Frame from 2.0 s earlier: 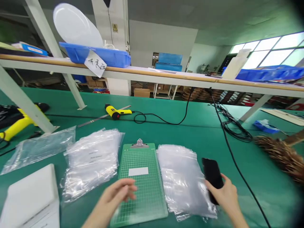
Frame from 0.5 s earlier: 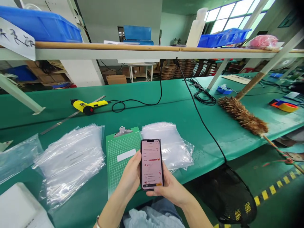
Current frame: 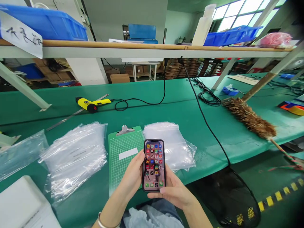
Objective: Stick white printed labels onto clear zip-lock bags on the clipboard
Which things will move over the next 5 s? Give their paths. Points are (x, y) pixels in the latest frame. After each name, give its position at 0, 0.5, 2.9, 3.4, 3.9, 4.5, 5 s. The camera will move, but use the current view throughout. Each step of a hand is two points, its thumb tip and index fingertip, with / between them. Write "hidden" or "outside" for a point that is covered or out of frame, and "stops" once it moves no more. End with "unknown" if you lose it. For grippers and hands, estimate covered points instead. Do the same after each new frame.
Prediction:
black smartphone: (154, 165) (155, 165) (167, 150) (154, 159) stops
left hand: (146, 150)/(152, 147) (147, 153)/(149, 146) (136, 163)/(145, 154) (152, 165)/(149, 145) (148, 175)/(150, 146) (152, 175)/(147, 145) (150, 178)/(148, 145)
right hand: (161, 193)/(156, 161) (161, 189)/(158, 157) (175, 153)/(167, 142) (149, 180)/(155, 149) (159, 170)/(153, 149) (153, 167)/(153, 151) (156, 165)/(155, 150)

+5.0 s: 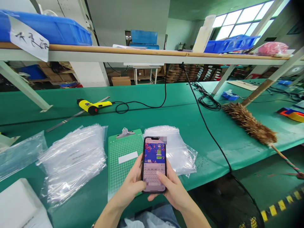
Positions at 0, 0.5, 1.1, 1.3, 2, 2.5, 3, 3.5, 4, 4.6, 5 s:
left hand: (151, 185)/(149, 149) (151, 177)/(149, 151) (149, 175)/(148, 151) (151, 176)/(147, 152) (149, 181)/(146, 151) (152, 180)/(147, 151) (153, 182)/(150, 153) (151, 182)/(148, 153) (150, 183)/(148, 152) (147, 177)/(147, 152) (147, 179)/(147, 152)
right hand: (157, 171)/(156, 154) (154, 174)/(154, 155) (155, 171)/(154, 154) (154, 181)/(154, 154) (157, 178)/(153, 155) (155, 186)/(153, 157) (158, 174)/(153, 158) (160, 191)/(153, 163) (158, 189)/(152, 160) (156, 185)/(152, 158) (158, 193)/(151, 160)

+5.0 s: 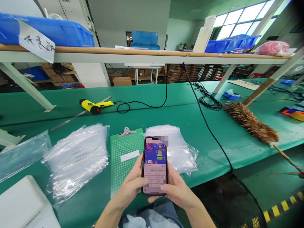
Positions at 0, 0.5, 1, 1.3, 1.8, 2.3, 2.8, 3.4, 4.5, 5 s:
black smartphone: (155, 166) (157, 166) (162, 164) (164, 165) (165, 164) (176, 169) (171, 165) (166, 166) (171, 165) (170, 165)
white printed label: hidden hidden hidden (116, 171) (142, 164) (141, 163) hidden hidden hidden hidden
left hand: (149, 174)/(149, 150) (147, 160)/(149, 150) (166, 161)/(157, 149) (157, 156)/(159, 150) (155, 153)/(160, 147) (170, 155)/(174, 151) (161, 151)/(166, 149) (157, 154)/(161, 150) (174, 170)/(164, 142) (171, 150)/(165, 144)
right hand: (160, 188)/(153, 157) (170, 193)/(156, 155) (165, 193)/(161, 155) (168, 176)/(169, 153) (175, 158)/(171, 147) (184, 147)/(180, 142) (178, 173)/(172, 152) (172, 171)/(173, 155) (178, 182)/(174, 153) (178, 184)/(176, 153)

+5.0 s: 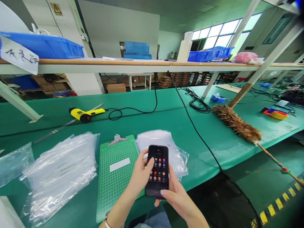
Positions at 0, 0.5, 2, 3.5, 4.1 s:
black smartphone: (157, 172) (166, 170) (179, 148) stops
clear zip-lock bag: (165, 153) (165, 153) (159, 155) (116, 157) (121, 174)
left hand: (156, 156)/(152, 151) (159, 157)/(161, 152) outside (105, 171)/(108, 175) (114, 186)/(116, 175)
right hand: (161, 191)/(164, 158) (171, 174)/(173, 157) (154, 144)/(158, 136) (121, 151)/(125, 149) (120, 159)/(121, 149)

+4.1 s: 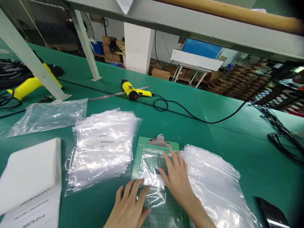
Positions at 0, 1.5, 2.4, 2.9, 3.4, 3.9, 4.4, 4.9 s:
folded strip of white labels: (32, 187) hidden (45, 215) (44, 216) (45, 217) (26, 221) (33, 196) (33, 196)
right hand: (160, 166)/(163, 152) outside/(94, 214) outside outside outside outside (167, 198)/(165, 193) (177, 186)/(176, 186)

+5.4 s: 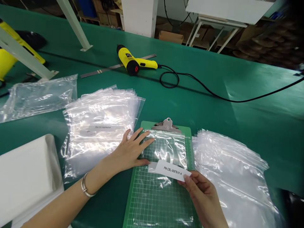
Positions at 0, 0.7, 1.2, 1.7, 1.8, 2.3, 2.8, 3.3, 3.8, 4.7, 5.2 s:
clear zip-lock bag: (162, 176) (165, 174) (165, 173) (165, 173) (165, 173) (165, 173) (165, 174) (164, 172) (162, 173) (160, 177) (104, 134)
left hand: (151, 162)/(155, 139) (148, 172)/(155, 139) (146, 172)/(155, 139) unknown
right hand: (185, 176)/(183, 175) (186, 175)/(188, 173) (186, 175)/(189, 174) (188, 171)/(190, 173) (182, 171)/(184, 173) (175, 169)/(176, 171) (174, 170)/(176, 170) (173, 168)/(175, 172) (173, 167)/(173, 174) (175, 188)/(185, 169) unknown

